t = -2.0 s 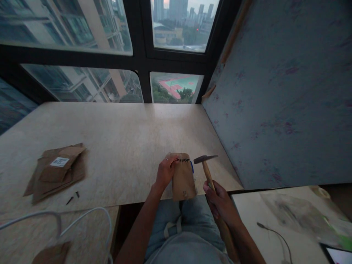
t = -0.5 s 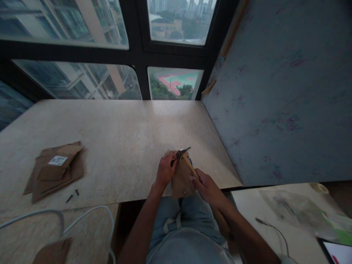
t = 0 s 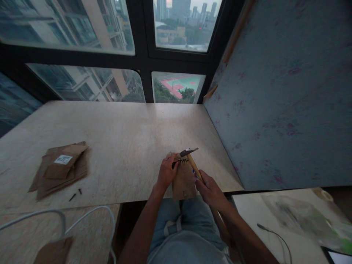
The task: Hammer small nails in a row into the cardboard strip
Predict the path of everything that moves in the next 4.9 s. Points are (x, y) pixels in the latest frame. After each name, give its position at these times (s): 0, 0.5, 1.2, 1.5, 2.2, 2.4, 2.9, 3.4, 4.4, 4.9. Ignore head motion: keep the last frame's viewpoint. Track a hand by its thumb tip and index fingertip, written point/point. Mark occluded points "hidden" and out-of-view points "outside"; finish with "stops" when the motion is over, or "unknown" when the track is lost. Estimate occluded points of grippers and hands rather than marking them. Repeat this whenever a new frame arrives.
wooden-handled hammer: (198, 173) (201, 176) (201, 179) (199, 182) (193, 180) (194, 180) (201, 183) (206, 181) (198, 174) (190, 176)
small black nail: (73, 197) (73, 197) (73, 197) (73, 197) (66, 203) (65, 201) (132, 168) (170, 160) (175, 161) (174, 162)
left hand: (177, 162)/(178, 154) (178, 163)/(177, 153) (123, 176)/(119, 169) (70, 206)/(61, 201) (67, 203)/(66, 197) (66, 201)/(61, 198) (133, 171)/(132, 164) (172, 160)/(170, 153) (175, 162)/(176, 155) (175, 163)/(176, 154)
right hand: (194, 178)/(194, 182) (197, 181)/(198, 185) (198, 185)/(199, 190) (193, 188)/(195, 189) (189, 192)/(191, 189) (190, 192)/(192, 189) (195, 190)/(198, 193) (202, 186)/(204, 192) (194, 179)/(194, 184) (189, 182)/(189, 185)

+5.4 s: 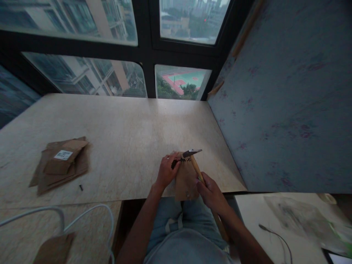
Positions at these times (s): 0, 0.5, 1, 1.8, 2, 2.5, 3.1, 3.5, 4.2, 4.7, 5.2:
wooden-handled hammer: (200, 175) (205, 175) (207, 176) (215, 176) (215, 176) (214, 176) (215, 177) (215, 177) (220, 183) stops
small black nail: (186, 159) (186, 159) (186, 159) (186, 159) (185, 158) (184, 157) (182, 154) (182, 147) (180, 151) (186, 153) (187, 158)
left hand: (179, 161)/(179, 153) (182, 164)/(181, 152) (185, 163)/(185, 151) (180, 155)/(186, 150) (182, 157)/(187, 152) (182, 157)/(187, 151) (183, 156)/(186, 148) (182, 149)/(183, 143) (180, 153)/(177, 151) (186, 151)/(185, 149) (188, 155)/(190, 155)
right hand: (196, 180)/(196, 184) (200, 179)/(200, 182) (203, 180)/(204, 184) (210, 180)/(211, 185) (211, 180)/(211, 185) (210, 178)/(210, 183) (210, 179)/(211, 184) (210, 181)/(211, 185) (215, 187)/(215, 189) (217, 189)/(217, 192) (217, 188)/(217, 191)

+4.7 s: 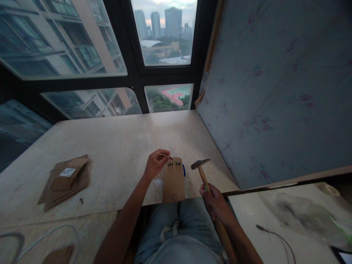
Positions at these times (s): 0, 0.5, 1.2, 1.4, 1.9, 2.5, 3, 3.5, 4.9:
wooden-handled hammer: (206, 183) (206, 183) (207, 184) (207, 184) (208, 185) (207, 185) (201, 181) (189, 176) (193, 177)
small black nail: (171, 158) (174, 162) stops
left hand: (170, 156)/(169, 155) (173, 160)/(176, 160) (174, 163)/(177, 163) (174, 163)/(177, 163) (174, 163)/(178, 163) (174, 164)/(177, 163) (174, 165)/(176, 160) (174, 166)/(176, 158) (176, 166)/(176, 155)
right hand: (200, 188)/(202, 192) (200, 188)/(202, 191) (201, 188)/(203, 192) (201, 188)/(203, 191) (201, 188)/(203, 192) (200, 188)/(202, 191) (195, 184)/(197, 188) (184, 178)/(186, 184) (189, 178)/(191, 184)

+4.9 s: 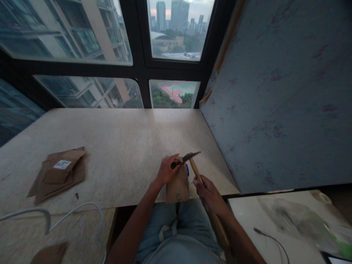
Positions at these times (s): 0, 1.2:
wooden-handled hammer: (199, 178) (202, 190)
left hand: (179, 165)/(180, 154) (158, 181)/(153, 175)
right hand: (195, 179)/(196, 186) (191, 189)/(196, 192)

